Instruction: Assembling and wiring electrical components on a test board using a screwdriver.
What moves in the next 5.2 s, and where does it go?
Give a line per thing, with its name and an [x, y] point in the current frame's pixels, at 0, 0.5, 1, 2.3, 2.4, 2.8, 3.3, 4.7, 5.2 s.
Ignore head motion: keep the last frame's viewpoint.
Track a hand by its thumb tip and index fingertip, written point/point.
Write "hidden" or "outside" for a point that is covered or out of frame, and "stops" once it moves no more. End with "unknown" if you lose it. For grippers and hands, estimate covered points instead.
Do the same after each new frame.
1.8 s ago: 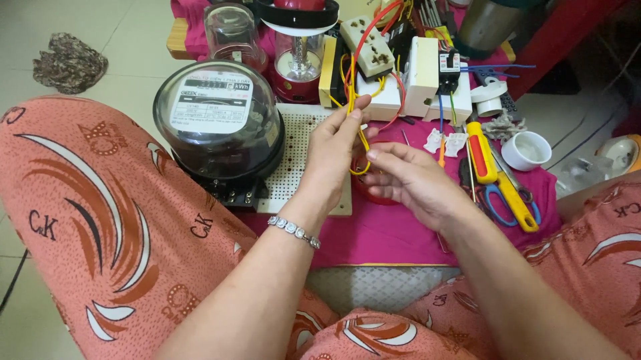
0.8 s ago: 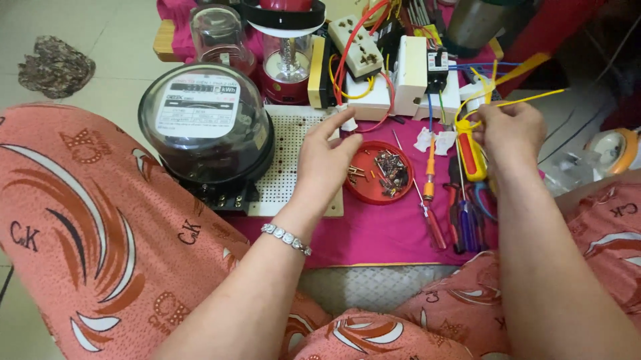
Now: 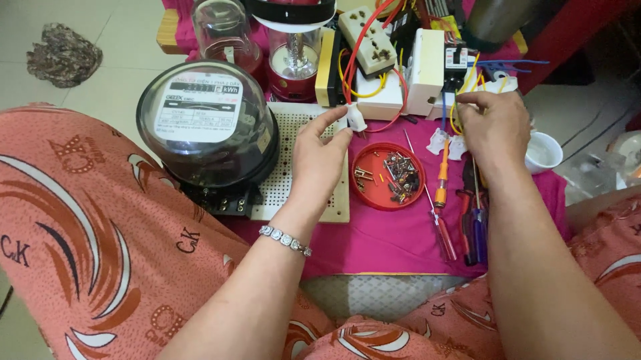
bent yellow wires: [461, 100] [452, 110] stops
black circuit breaker: [456, 67] [456, 67] [459, 66] [464, 59] [477, 50] [390, 101] [339, 119] [348, 130] [350, 131]
red-handled long screwdriver: [435, 212] [435, 212] [435, 212] [435, 212] [435, 212] [432, 211] [430, 209] [410, 201] [411, 204]
short blue wire: [444, 110] [444, 110] [444, 111] [448, 104] [453, 102] [382, 170] hidden hidden hidden
left hand: [346, 135]/[346, 113] [337, 126]/[337, 108] [338, 124]/[339, 107] [336, 128]/[338, 113] [337, 129]/[339, 114] [377, 105]/[367, 96] [318, 112]/[322, 115] [340, 158]/[331, 138] [341, 155]/[333, 129]
right hand: [463, 106]/[462, 100] [478, 97]/[480, 91] [467, 79]/[471, 92] [471, 79]/[473, 85] [483, 76]/[472, 82] [398, 131]/[394, 132] [424, 212]/[417, 205] [427, 211]/[414, 196] [427, 203]/[410, 197]

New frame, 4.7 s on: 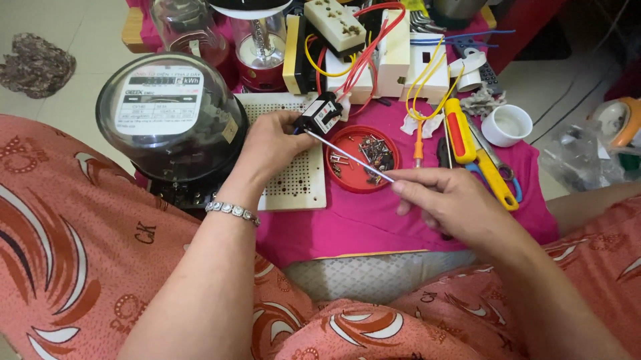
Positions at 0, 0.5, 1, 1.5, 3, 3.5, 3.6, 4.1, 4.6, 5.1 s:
red-handled long screwdriver: [386, 179] [387, 183] [385, 183] [381, 195] [387, 174] [387, 178] [390, 180] [388, 177] [380, 189] [382, 177]
left hand: [317, 143]/[308, 125] [316, 140]/[308, 114] [316, 140]/[307, 111] [313, 138]/[305, 112] [296, 137]/[300, 112] [302, 133]/[306, 114] [302, 135]/[306, 116] [300, 132]/[307, 111] [295, 129]/[303, 109] [292, 128]/[300, 109]
right hand: [402, 187]/[391, 175] [401, 180]/[387, 176] [398, 173]/[377, 179] [384, 181]/[361, 184] [393, 197]/[390, 180] [394, 192]/[386, 187] [392, 199]/[384, 184] [398, 195]/[388, 184] [377, 205]/[371, 177] [390, 197]/[379, 167]

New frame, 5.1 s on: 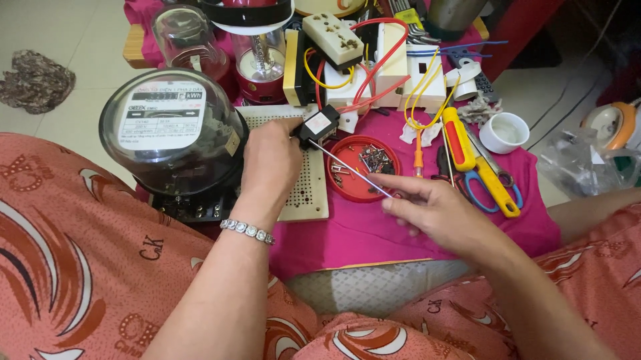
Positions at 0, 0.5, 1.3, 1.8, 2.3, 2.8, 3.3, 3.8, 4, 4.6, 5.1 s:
red-handled long screwdriver: [381, 190] [380, 189] [383, 186] [383, 182] [387, 184] [408, 186] [398, 180] [394, 184] [399, 180] [466, 180] [467, 185]
short blue wire: hidden hidden hidden hidden hidden [294, 178] [361, 177] [364, 180] [371, 176] [396, 177] [419, 179]
left hand: [290, 142]/[298, 122] [287, 142]/[298, 118] [287, 140]/[299, 117] [282, 140]/[290, 112] [281, 141]/[279, 132] [322, 150]/[321, 144] [358, 138]/[355, 137] [364, 143]/[361, 141] [365, 145]/[360, 142] [304, 126]/[306, 114] [304, 125]/[307, 112]
right hand: [388, 209]/[377, 179] [383, 215]/[371, 180] [390, 207]/[381, 181] [387, 204]/[380, 177] [393, 201]/[388, 176] [417, 200]/[401, 195] [380, 197]/[380, 191] [374, 206]/[373, 200] [381, 203]/[383, 199] [444, 195]/[453, 202] [431, 211]/[470, 185]

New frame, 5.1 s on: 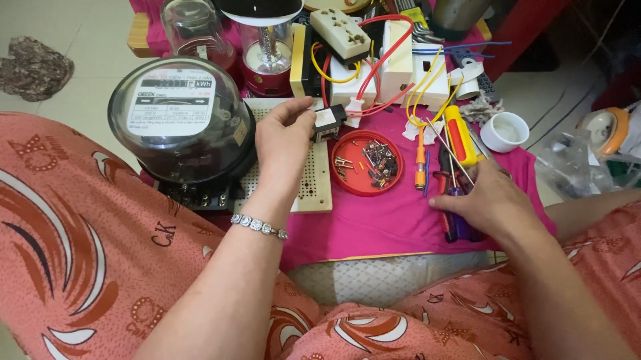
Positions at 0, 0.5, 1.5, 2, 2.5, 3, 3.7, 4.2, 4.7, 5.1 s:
black circuit breaker: [327, 121] [329, 120] [329, 121] [328, 121] [330, 120] [337, 111] [284, 164] stops
red-handled long screwdriver: [469, 180] [479, 176] [521, 131] [528, 121] [535, 119] [553, 101] [514, 63] [491, 69] [485, 71] [462, 75]
small white cup: [505, 132] [505, 132] [506, 130] [507, 129] [510, 126] [530, 104] [510, 50] [491, 54] [487, 51] [467, 59]
steel tumbler with green rim: [457, 15] [457, 15] [457, 15] [457, 15] [457, 15] [457, 15] [457, 15] [425, 11] [432, 7] outside
left hand: [310, 116]/[312, 103] [311, 117]/[314, 103] [313, 120]/[316, 107] [311, 119]/[315, 107] [313, 118]/[317, 106] [322, 115]/[324, 104] [413, 66]/[405, 37] [416, 79]/[414, 14] [410, 60]/[391, 26] [400, 44]/[382, 2]
right hand: [433, 205]/[472, 180] [447, 205]/[489, 180] [490, 141]/[539, 134] [497, 139]/[529, 152] [500, 140]/[539, 133] [515, 124]/[554, 112] [478, 92]/[515, 73] [457, 97]/[495, 77] [448, 93]/[486, 73] [433, 98]/[466, 74]

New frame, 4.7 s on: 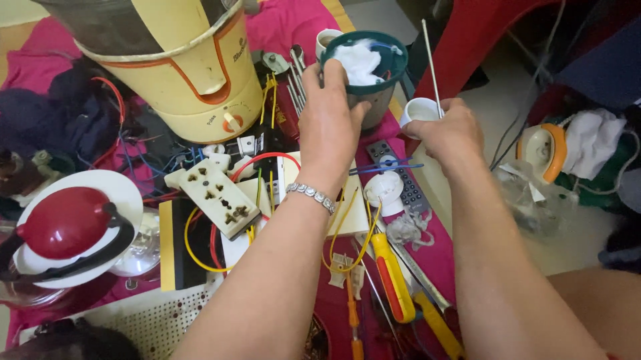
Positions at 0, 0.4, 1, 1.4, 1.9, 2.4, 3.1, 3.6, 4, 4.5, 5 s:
black circuit breaker: [245, 211] [245, 211] [245, 211] [245, 211] [245, 211] [245, 211] [282, 172] [303, 182] [304, 178] stops
red-handled long screwdriver: [440, 110] [419, 113] [410, 113] [425, 122] [442, 126] [470, 144] [373, 221] [364, 219] [367, 236] stops
small white cup: [421, 116] [402, 122] [390, 120] [387, 124] [432, 84] stops
steel tumbler with green rim: [365, 78] [354, 65] [364, 62] [360, 71] [408, 70] stops
left hand: [363, 107]/[341, 79] [354, 92]/[331, 58] [358, 106]/[350, 44] [366, 129]/[322, 65] [383, 161]/[363, 102] [345, 213]/[343, 177] [279, 193]/[265, 157] [284, 179]/[281, 178] [275, 176]/[278, 174] stops
right hand: [407, 132]/[443, 111] [394, 136]/[424, 111] [378, 136]/[408, 105] [397, 144]/[423, 106] [428, 144]/[442, 129] [467, 155]/[468, 144] [379, 247]/[373, 223] [368, 232]/[358, 213] [376, 253]/[361, 229] [383, 254]/[369, 232] [380, 245]/[364, 230]

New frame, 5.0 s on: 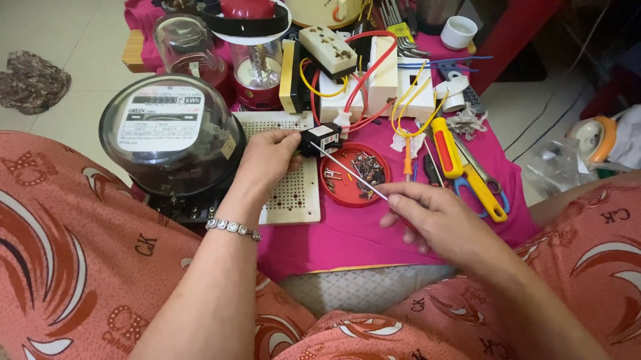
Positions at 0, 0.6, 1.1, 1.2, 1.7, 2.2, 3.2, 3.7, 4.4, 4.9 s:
red-handled long screwdriver: [383, 197] [385, 206] [384, 207] [379, 207] [383, 208] [384, 206] [385, 205] [384, 205] [379, 209] [376, 209]
right hand: [397, 201]/[380, 190] [393, 193]/[383, 201] [392, 201]/[382, 203] [380, 209]/[379, 204] [396, 201]/[380, 206] [395, 202]/[383, 207] [397, 200]/[382, 209] [396, 207]/[380, 197] [388, 211]/[374, 205] [381, 217]/[367, 196]

